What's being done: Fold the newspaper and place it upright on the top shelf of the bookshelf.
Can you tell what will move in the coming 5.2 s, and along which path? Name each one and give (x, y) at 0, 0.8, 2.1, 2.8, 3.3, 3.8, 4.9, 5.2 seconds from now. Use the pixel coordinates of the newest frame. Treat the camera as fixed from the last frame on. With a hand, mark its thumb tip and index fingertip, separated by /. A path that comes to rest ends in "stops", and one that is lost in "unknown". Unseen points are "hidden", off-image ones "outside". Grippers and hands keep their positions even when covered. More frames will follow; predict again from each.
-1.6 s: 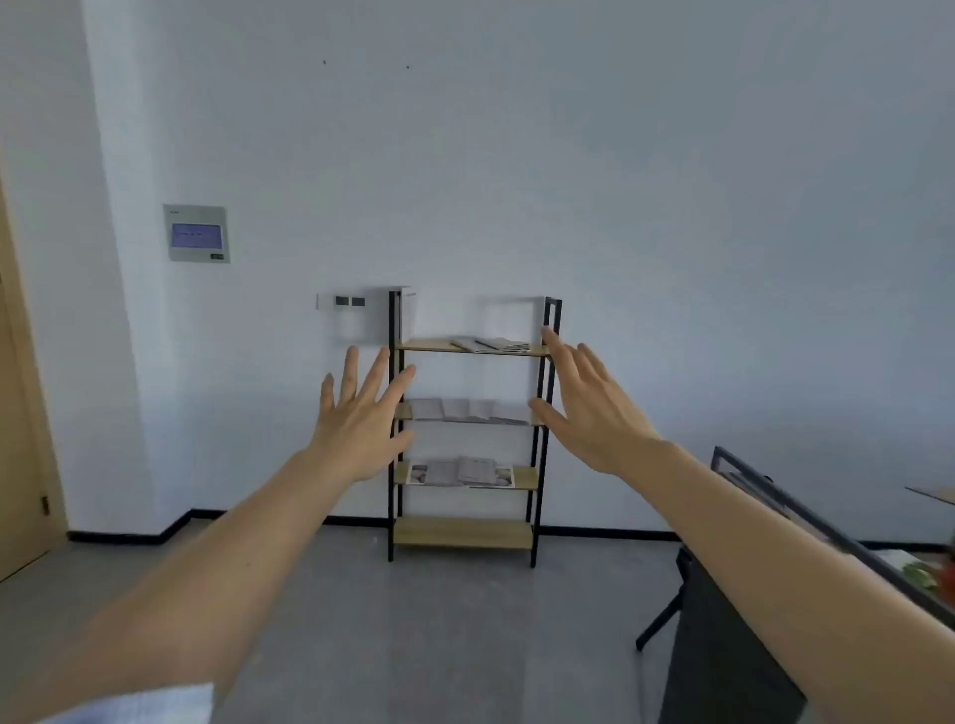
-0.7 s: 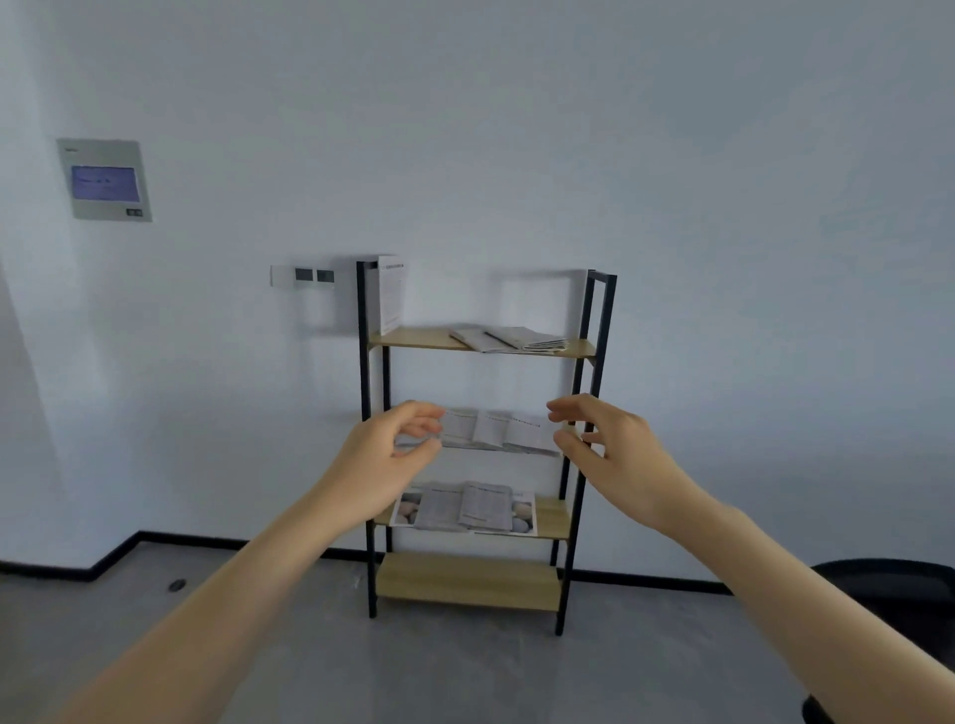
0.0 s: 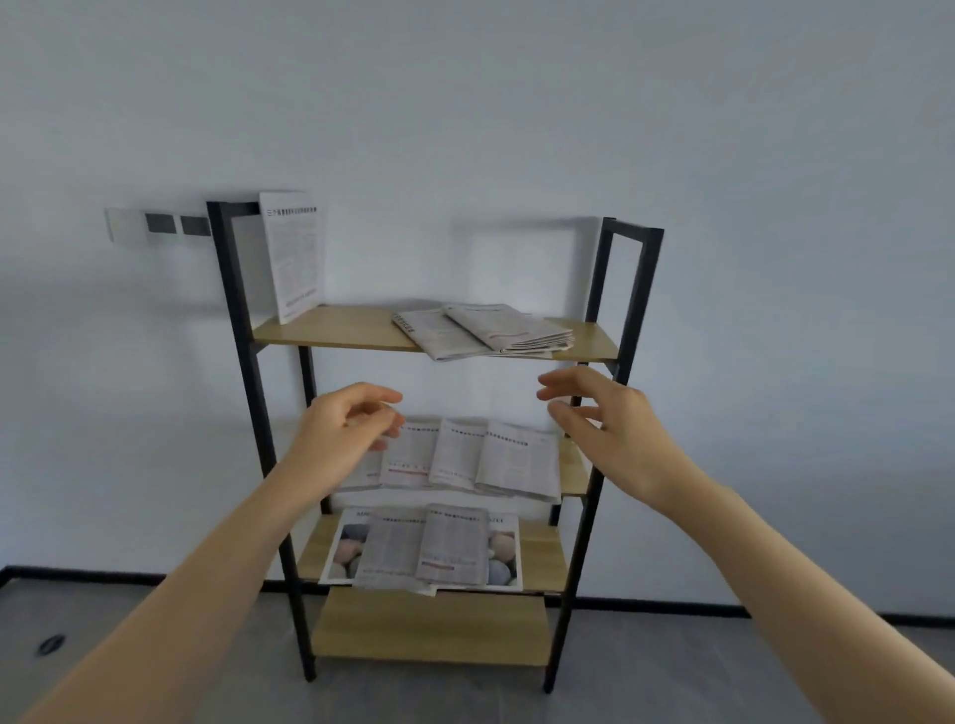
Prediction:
folded newspaper with bold black headline: (437, 333) (435, 330) (340, 230) (300, 253) (296, 247) (288, 250) (280, 264) (282, 274)
folded newspaper with red masthead: (507, 325) (504, 321) (400, 220) (359, 249) (342, 255) (316, 257) (304, 257) (305, 258)
left hand: (388, 411)/(403, 400) (412, 335)/(416, 337) (338, 228)/(336, 214) (296, 256)/(278, 234) (293, 250)/(263, 213) (275, 229)/(261, 194) (276, 194)/(273, 189) (282, 215)/(277, 191)
right hand: (554, 400)/(538, 378) (471, 322)/(478, 316) (416, 236)/(406, 220) (359, 258)/(356, 240) (344, 264)/(339, 241) (313, 266)/(309, 241) (274, 298)/(307, 262) (293, 288)/(311, 262)

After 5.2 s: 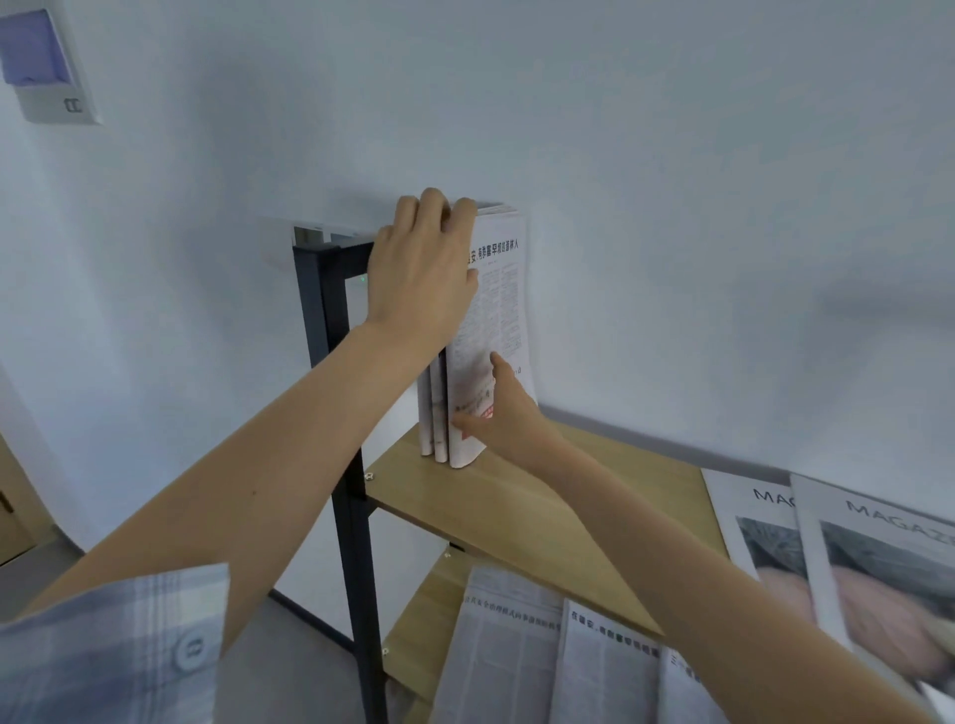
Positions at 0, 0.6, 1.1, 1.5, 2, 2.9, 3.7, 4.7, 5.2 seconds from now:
folded newspaper with bold black headline: (439, 373) (435, 312) stops
folded newspaper with red masthead: (486, 336) (468, 306) stops
folded gray newspaper: (501, 649) (501, 649) (501, 649) (501, 649) (505, 668) (500, 700) outside (524, 309) (499, 329)
folded newspaper with red masthead: (606, 669) (606, 669) (606, 669) (606, 669) (613, 695) (601, 693) outside (637, 318) (578, 348)
left hand: (455, 266)/(455, 215) (490, 498)/(476, 446) outside (456, 717)/(444, 696) (465, 676)/(465, 677) outside/(473, 680) outside (517, 400)/(499, 373) (486, 408)/(472, 394)
right hand: (452, 411)/(496, 348) (569, 579)/(555, 510) outside outside outside/(594, 696) (599, 703)/(603, 706) outside (668, 391)/(660, 346) (586, 396)/(592, 351)

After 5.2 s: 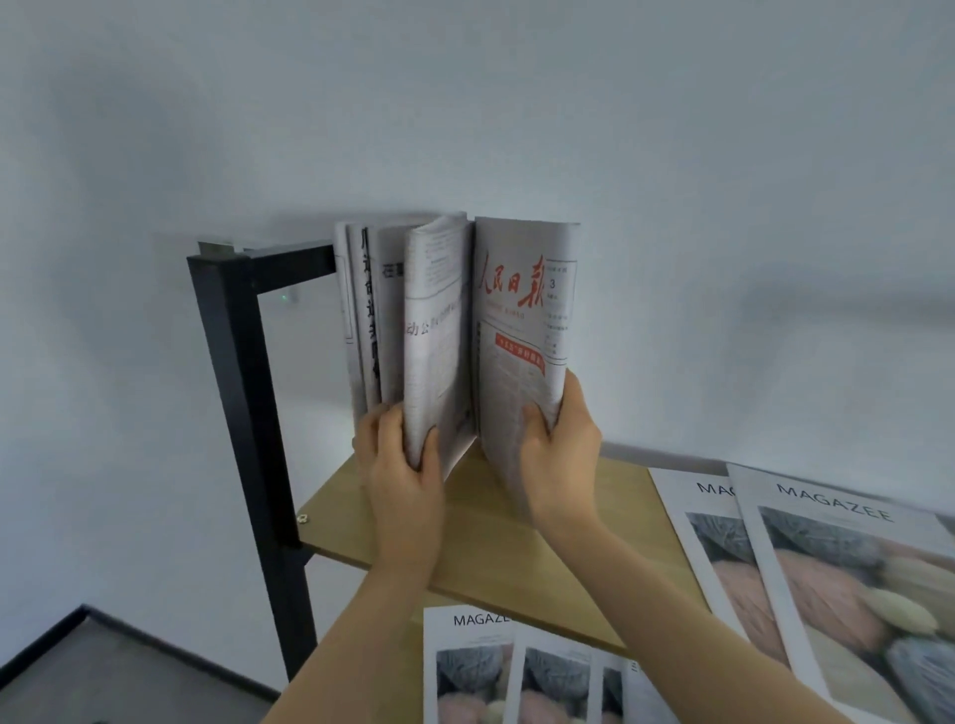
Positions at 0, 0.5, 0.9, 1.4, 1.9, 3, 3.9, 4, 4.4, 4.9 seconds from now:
folded gray newspaper: (439, 343) (438, 339) (418, 359) (396, 375) (392, 386) (390, 356) stops
folded newspaper with red masthead: (522, 358) (516, 359) (475, 354) (451, 348) (445, 349) (435, 339) stops
folded newspaper with black headline: (645, 699) (645, 699) (645, 699) (645, 699) (645, 699) (645, 699) (645, 699) (645, 699) outside outside
left hand: (431, 430)/(416, 416) (431, 416)/(384, 359) (418, 261)/(414, 195) (431, 238)/(419, 225) (425, 243)/(402, 235) (511, 422)/(505, 391) outside outside outside outside
right hand: (536, 407)/(538, 361) (513, 405)/(514, 361) (460, 405)/(464, 355) (368, 405)/(432, 346) (365, 466)/(453, 372) (627, 542)/(616, 470) outside outside outside outside

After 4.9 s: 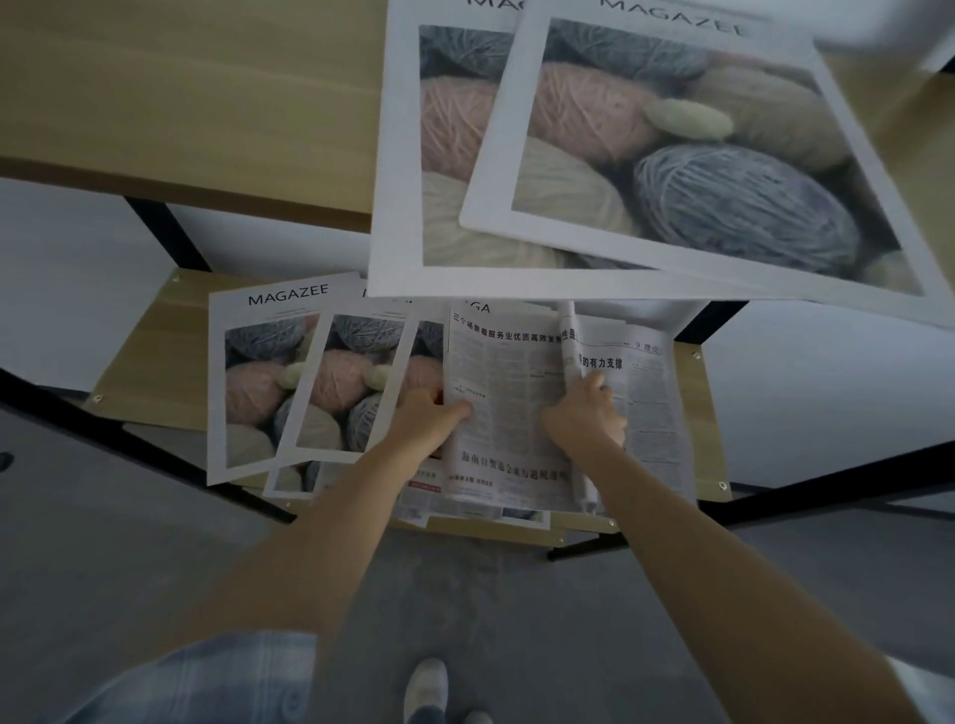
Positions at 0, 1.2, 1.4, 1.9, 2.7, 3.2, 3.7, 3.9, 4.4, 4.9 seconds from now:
folded newspaper with black headline: (504, 406) outside hidden hidden hidden outside outside hidden hidden outside
folded newspaper with large black headline: (624, 411) outside hidden hidden hidden outside hidden outside hidden hidden
left hand: (472, 406)/(469, 407) outside unknown
right hand: (558, 417)/(594, 383) outside/(343, 634) unknown

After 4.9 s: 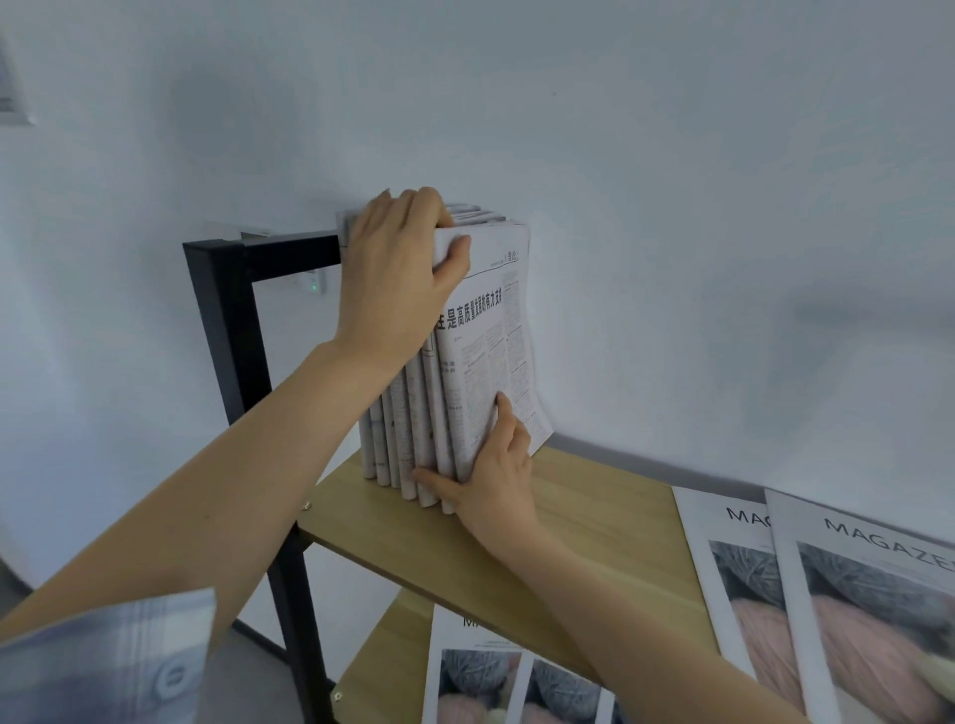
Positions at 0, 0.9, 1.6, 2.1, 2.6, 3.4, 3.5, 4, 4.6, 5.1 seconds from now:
folded newspaper with black headline: (437, 411) (424, 350) stops
folded newspaper with large black headline: (488, 358) (467, 339) stops
folded newspaper with black headline: outside outside outside outside outside outside outside outside hidden (666, 293)
left hand: (454, 231)/(433, 233) (438, 666)/(428, 594) outside outside outside outside outside outside unknown
right hand: (409, 470)/(500, 390) outside/(594, 629) outside outside outside outside outside outside unknown

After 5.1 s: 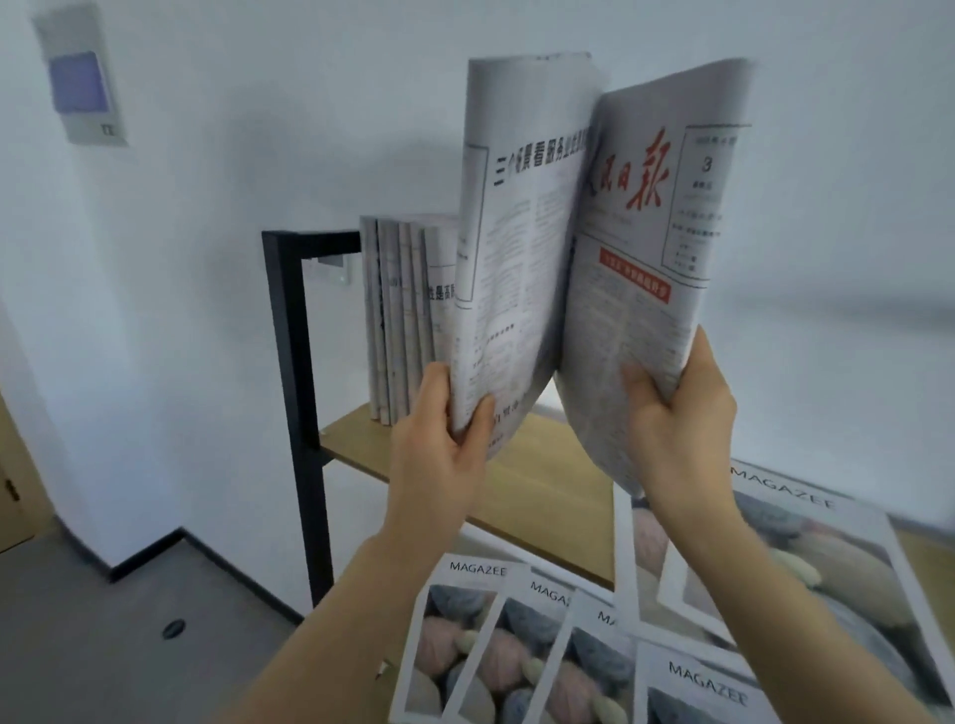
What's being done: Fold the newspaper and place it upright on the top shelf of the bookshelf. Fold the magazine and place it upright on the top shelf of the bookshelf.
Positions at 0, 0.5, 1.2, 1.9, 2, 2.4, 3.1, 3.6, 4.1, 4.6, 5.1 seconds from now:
folded newspaper with black headline: (515, 254) (497, 320) (485, 323) (450, 352) (449, 352) (447, 353) (466, 344) stops
folded newspaper with red masthead: (649, 276) (575, 335) (543, 338) (487, 325) (484, 327) (487, 325) (502, 349) (498, 341) stops
MAGAZEE magazine with yarn cover: (642, 560) (642, 560) (642, 560) (642, 560) (642, 560) (642, 560) (642, 560) (642, 560) (666, 552) (767, 557) (942, 387)
MAGAZEE magazine with yarn cover: (798, 575) (798, 575) (798, 575) (798, 575) (798, 575) (798, 575) (798, 575) (798, 575) (811, 589) (888, 579) outside
left hand: (495, 393)/(471, 381) (482, 395)/(468, 399) (481, 391)/(448, 350) (464, 237)/(452, 236) (457, 236)/(440, 243) (458, 231)/(441, 240) (499, 308)/(506, 270) (585, 534)/(584, 518) (627, 557)/(603, 514) (715, 541)/(719, 506) (830, 462)/(838, 401)
right hand: (641, 363)/(642, 335) (578, 378)/(579, 358) (538, 384)/(553, 356) (439, 388)/(488, 338) (436, 416)/(502, 362) (431, 414)/(505, 366) (561, 396)/(584, 369) (675, 534)/(701, 538) (678, 602)/(705, 539) (890, 584)/(874, 571) outside

